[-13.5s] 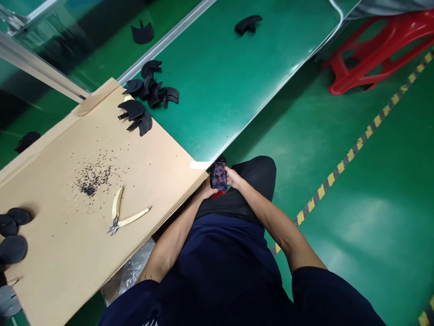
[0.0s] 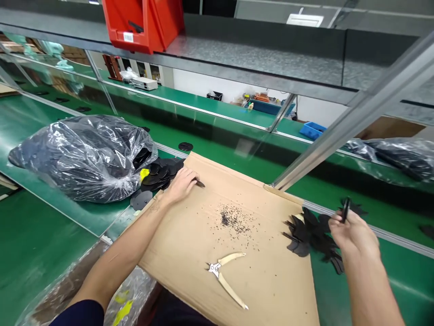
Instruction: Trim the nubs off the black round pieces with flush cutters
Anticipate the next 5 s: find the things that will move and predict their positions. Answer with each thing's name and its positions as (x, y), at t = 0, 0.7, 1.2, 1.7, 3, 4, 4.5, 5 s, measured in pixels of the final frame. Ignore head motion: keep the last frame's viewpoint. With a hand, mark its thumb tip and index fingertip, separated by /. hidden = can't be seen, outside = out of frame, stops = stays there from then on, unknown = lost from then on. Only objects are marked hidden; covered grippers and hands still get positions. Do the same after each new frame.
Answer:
black round plastic piece: (199, 183) (249, 243) (252, 246) (255, 245) (244, 251) (243, 250) (241, 251) (241, 263)
black curved plastic piece with stem: (345, 210) (256, 247) (258, 249) (259, 248) (253, 256) (253, 254) (247, 252) (248, 265)
left hand: (195, 180)/(199, 181) (246, 237)/(253, 233) (246, 237)/(253, 235) (248, 243)/(257, 238) (253, 255)/(261, 248) (257, 260)/(259, 253) (251, 246)/(251, 247) (254, 254)/(250, 260)
right hand: (343, 193)/(337, 209) (255, 249)/(252, 241) (254, 248)/(250, 245) (257, 249)/(250, 244) (253, 257)/(247, 249) (252, 254)/(245, 251) (253, 253)/(252, 238) (253, 263)/(250, 260)

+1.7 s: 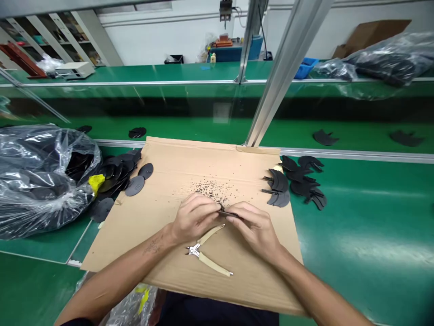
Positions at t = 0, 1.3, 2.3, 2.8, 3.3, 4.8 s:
flush cutters with cream handles: (202, 252) (202, 252) (202, 252) (202, 252) (202, 252) (221, 204)
black round plastic piece: (224, 212) (213, 222) (210, 223) (209, 223) (208, 237) (189, 193)
black curved plastic piece with stem: (229, 214) (222, 224) (220, 223) (216, 222) (216, 236) (192, 193)
left hand: (217, 212)/(222, 205) (221, 223)/(228, 214) (218, 231)/(226, 220) (217, 215)/(221, 216) (217, 224)/(220, 229) (193, 181)/(199, 176)
right hand: (228, 215)/(220, 213) (226, 224)/(217, 219) (223, 222)/(215, 222) (223, 220)/(219, 206) (224, 231)/(220, 229) (220, 212)/(219, 190)

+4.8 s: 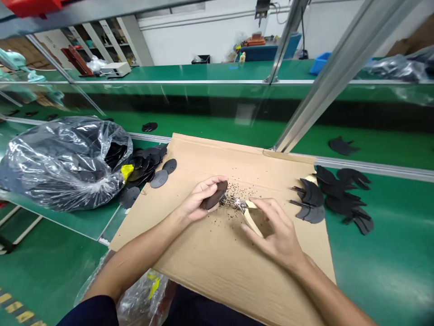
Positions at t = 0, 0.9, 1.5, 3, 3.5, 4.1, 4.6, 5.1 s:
flush cutters with cream handles: (248, 213) (252, 222) (263, 209) (256, 214) (258, 213) (278, 203) (268, 218) (265, 216)
black round plastic piece: (214, 196) (212, 204) (217, 201) (221, 200) (221, 198) (231, 204) (238, 206) (228, 144)
black curved plastic piece with stem: (218, 197) (215, 207) (221, 206) (223, 203) (226, 201) (236, 207) (240, 213) (230, 148)
left hand: (220, 185)/(225, 179) (227, 194)/(229, 187) (230, 194)/(229, 186) (233, 199)/(234, 187) (232, 196)/(230, 186) (233, 202)/(232, 201) (235, 217)/(245, 212) (228, 146)/(232, 146)
right hand: (245, 220)/(247, 198) (254, 230)/(249, 210) (262, 212)/(261, 196) (252, 224)/(254, 201) (258, 219)/(255, 204) (272, 209)/(264, 200) (271, 226)/(251, 212) (259, 222)/(260, 202)

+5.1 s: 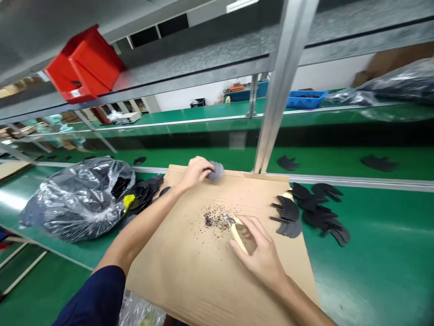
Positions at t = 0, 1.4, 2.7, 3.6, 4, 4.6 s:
flush cutters with cream handles: (235, 228) (231, 232) (249, 229) (253, 233) (254, 231) (246, 238)
black round plastic piece: (214, 170) (195, 162) stops
black curved plastic piece with stem: (216, 173) (197, 163) stops
black curved plastic piece with stem: (288, 164) (288, 164) (212, 200) (234, 231) (237, 232) (232, 244)
black round plastic piece: (165, 191) (165, 191) (165, 191) (169, 188) (204, 189) (227, 233)
left hand: (210, 172)/(213, 172) (228, 203)/(223, 206) (216, 207)/(219, 195) (170, 191)/(170, 192) (200, 182)/(208, 183) (227, 227)/(225, 224)
right hand: (234, 236)/(234, 217) (234, 242)/(234, 221) (248, 236)/(244, 221) (237, 227)/(249, 226) (242, 228)/(248, 221) (236, 238)/(244, 235)

